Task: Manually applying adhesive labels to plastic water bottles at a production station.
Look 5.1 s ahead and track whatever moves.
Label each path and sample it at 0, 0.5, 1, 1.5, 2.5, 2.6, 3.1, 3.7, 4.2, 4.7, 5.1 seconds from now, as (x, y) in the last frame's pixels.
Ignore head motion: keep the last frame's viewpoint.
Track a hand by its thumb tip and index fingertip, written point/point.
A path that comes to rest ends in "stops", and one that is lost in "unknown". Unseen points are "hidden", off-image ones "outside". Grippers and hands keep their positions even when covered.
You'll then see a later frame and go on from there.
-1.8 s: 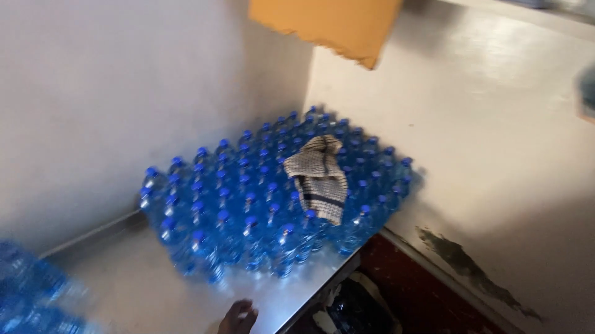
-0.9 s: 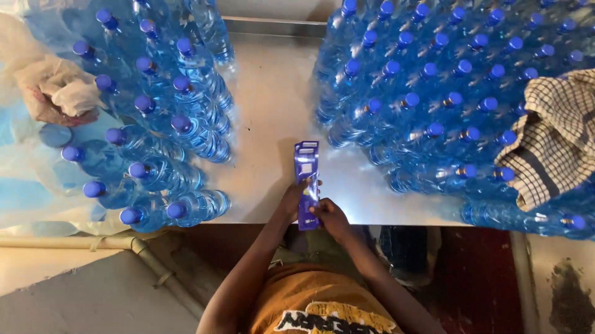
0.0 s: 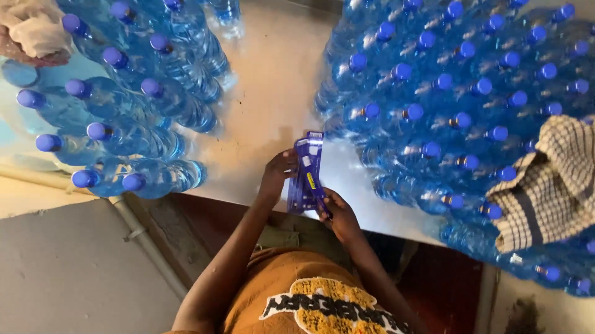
blue-capped water bottle: (165, 179) (165, 179) (165, 179) (165, 179) (165, 179) (173, 168) (254, 165) (260, 158) (260, 158) (246, 165) (244, 174)
purple adhesive label: (311, 178) (264, 196) (205, 219) (181, 244) (366, 178) (350, 172) (253, 172) (250, 192) (253, 188) (242, 195) (237, 201)
left hand: (287, 152)/(293, 149) (257, 187)/(258, 182) (212, 215)/(211, 214) (162, 225)/(153, 221) (198, 196)/(155, 180) (207, 173)/(159, 164) (267, 166)/(245, 146) (240, 187)/(238, 195) (243, 182)/(242, 192) (237, 190)/(243, 194) (229, 191)/(232, 197)
right hand: (326, 198)/(320, 189) (278, 202)/(281, 192) (223, 231)/(237, 208) (256, 244)/(253, 230) (405, 218)/(409, 202) (388, 220)/(393, 200) (274, 181)/(281, 173) (277, 190)/(286, 177) (278, 186)/(287, 175) (260, 178)/(254, 175) (248, 175)/(253, 169)

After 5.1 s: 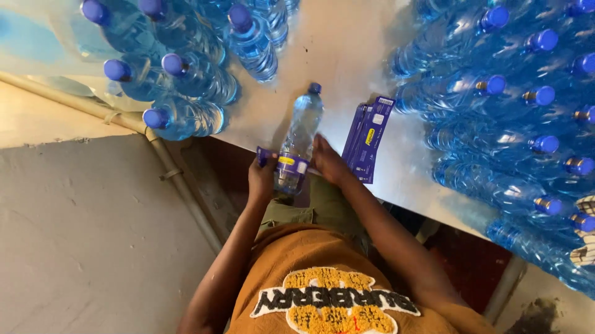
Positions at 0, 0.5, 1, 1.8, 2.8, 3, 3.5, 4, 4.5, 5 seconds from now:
blue-capped water bottle: (299, 137) (316, 121) (369, 152) (320, 71) outside stops
purple adhesive label: (288, 165) (304, 165) (348, 187) (376, 94) (379, 7) outside stops
purple adhesive label: hidden hidden hidden hidden (379, 135) (388, 138) (378, 148) (349, 152) (254, 115) (305, 150)
left hand: (281, 154)/(281, 159) (295, 168)/(275, 150) (375, 202)/(358, 156) (368, 94)/(356, 54) outside (389, 19)/outside (386, 128)/(384, 125) (338, 147)/(339, 146) (236, 101)/(238, 97) (300, 152)/(302, 141)
right hand: (304, 140)/(306, 133) (333, 109)/(298, 106) (372, 150)/(361, 128) (371, 107)/(395, 65) (379, 133)/(378, 138) (391, 137)/(391, 131) (396, 143)/(388, 135) (338, 155)/(352, 139) (311, 182)/(314, 175) (305, 152)/(307, 145)

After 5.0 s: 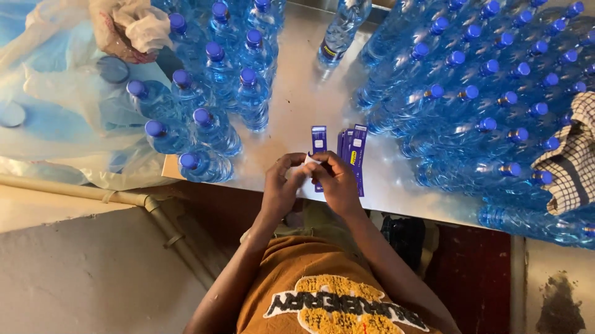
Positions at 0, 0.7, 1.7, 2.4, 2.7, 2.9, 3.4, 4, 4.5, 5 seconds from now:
blue-capped water bottle: (206, 166) (206, 166) (300, 155) (303, 153) (303, 153) (292, 155) (287, 161) (305, 143) (344, 129) (336, 79)
purple adhesive label: (311, 163) (402, 116) (286, 175) (299, 180) (296, 184) (290, 185) (282, 187) (290, 183) (321, 174) (324, 133)
left hand: (307, 165)/(306, 157) (231, 186)/(204, 165) (297, 183)/(286, 176) (294, 173)/(290, 170) (289, 171)/(288, 175) (281, 170)/(285, 176) (272, 176)/(276, 184) (282, 169)/(266, 161) (339, 187)/(314, 150) (341, 101)/(326, 71)
right hand: (311, 164)/(310, 160) (438, 138)/(436, 139) (313, 175)/(320, 164) (322, 177)/(327, 166) (309, 181)/(314, 171) (305, 176)/(303, 169) (292, 183)/(294, 166) (317, 131)/(293, 130) (350, 127)/(330, 110) (359, 135)/(371, 126)

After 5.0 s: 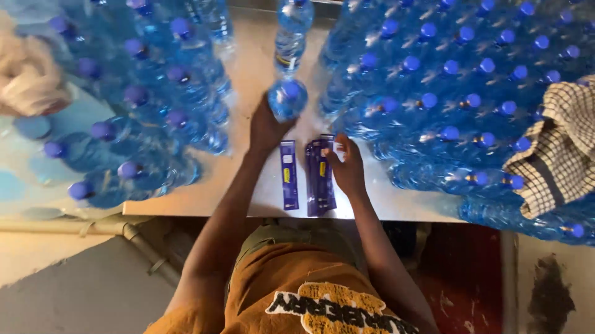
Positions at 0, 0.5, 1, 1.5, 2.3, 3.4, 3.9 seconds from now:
blue-capped water bottle: (287, 100) (283, 60) (291, 62) stops
blue-capped water bottle: (158, 172) (158, 172) (158, 172) (158, 172) (158, 172) (158, 175) (231, 194)
purple adhesive label: (281, 158) (282, 118) (283, 85) stops
purple adhesive label: hidden (322, 166) (325, 190) (265, 205) (157, 221) (331, 121) (258, 203)
left hand: (297, 122)/(277, 91) (296, 86)/(268, 60) (315, 151)/(323, 150) (266, 185)/(267, 185) (152, 227)/(137, 220) (196, 177)/(142, 173) (239, 182)/(218, 184)
right hand: (321, 155)/(333, 142) (321, 168)/(324, 168) (325, 183)/(318, 175) (271, 185)/(274, 189) (239, 232)/(236, 217) (391, 169)/(376, 169) (294, 194)/(291, 187)

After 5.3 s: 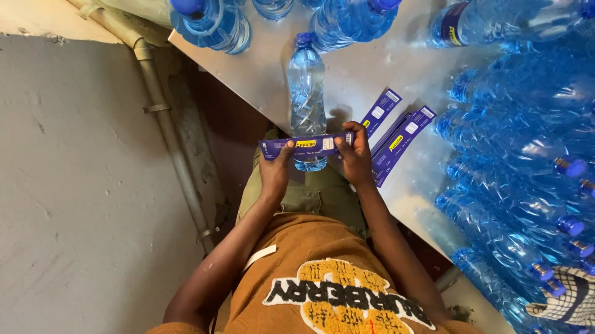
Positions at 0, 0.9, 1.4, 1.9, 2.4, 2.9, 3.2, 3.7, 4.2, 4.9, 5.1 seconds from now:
blue-capped water bottle: (308, 102) (281, 114) (306, 125) (353, 142) (474, 68) stops
purple adhesive label: (306, 146) (273, 149) (292, 163) (317, 170) (427, 65) (421, 63) stops
purple adhesive label: hidden hidden hidden hidden hidden hidden (338, 135) (383, 156) (387, 150) (413, 215) (404, 217)
left hand: (293, 139)/(286, 148) (257, 137)/(260, 143) (281, 151)/(263, 138) (339, 174)/(316, 136) (287, 154)/(272, 134) (327, 147)/(320, 128) (368, 120)/(371, 117) (393, 151)/(389, 155) (382, 131)/(383, 135) (418, 222)/(426, 212) (418, 200)/(416, 197)
right hand: (334, 139)/(342, 126) (286, 148)/(292, 114) (342, 100)/(293, 95) (385, 121)/(351, 98) (450, 54)/(504, 73) (384, 94)/(390, 95) (377, 131)/(381, 129) (398, 153)/(391, 158) (388, 176)/(398, 167) (417, 222)/(415, 209) (413, 225)/(414, 215)

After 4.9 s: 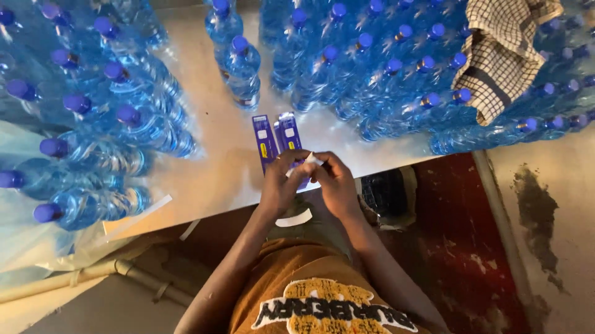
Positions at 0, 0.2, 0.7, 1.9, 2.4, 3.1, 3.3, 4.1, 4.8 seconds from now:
blue-capped water bottle: (313, 82) (313, 82) (313, 82) (313, 82) (313, 82) (311, 141) (304, 143) (292, 127) (229, 130)
purple adhesive label: (309, 164) (305, 171) (518, 151) (329, 158) (330, 156) (313, 170) (306, 168) (295, 160) hidden
left hand: (312, 164)/(311, 154) (293, 155)/(294, 154) (315, 187)/(314, 186) (327, 144)/(328, 152) (320, 143)/(321, 149) (297, 161)/(297, 161) (288, 163)/(292, 161) (276, 151)/(272, 149) (248, 144)/(220, 124)
right hand: (313, 165)/(311, 160) (315, 169)/(313, 164) (541, 189)/(521, 193) (349, 160)/(352, 149) (349, 155)/(355, 141) (329, 159)/(322, 154) (320, 158)/(312, 154) (309, 108)/(283, 113) (238, 150)/(243, 115)

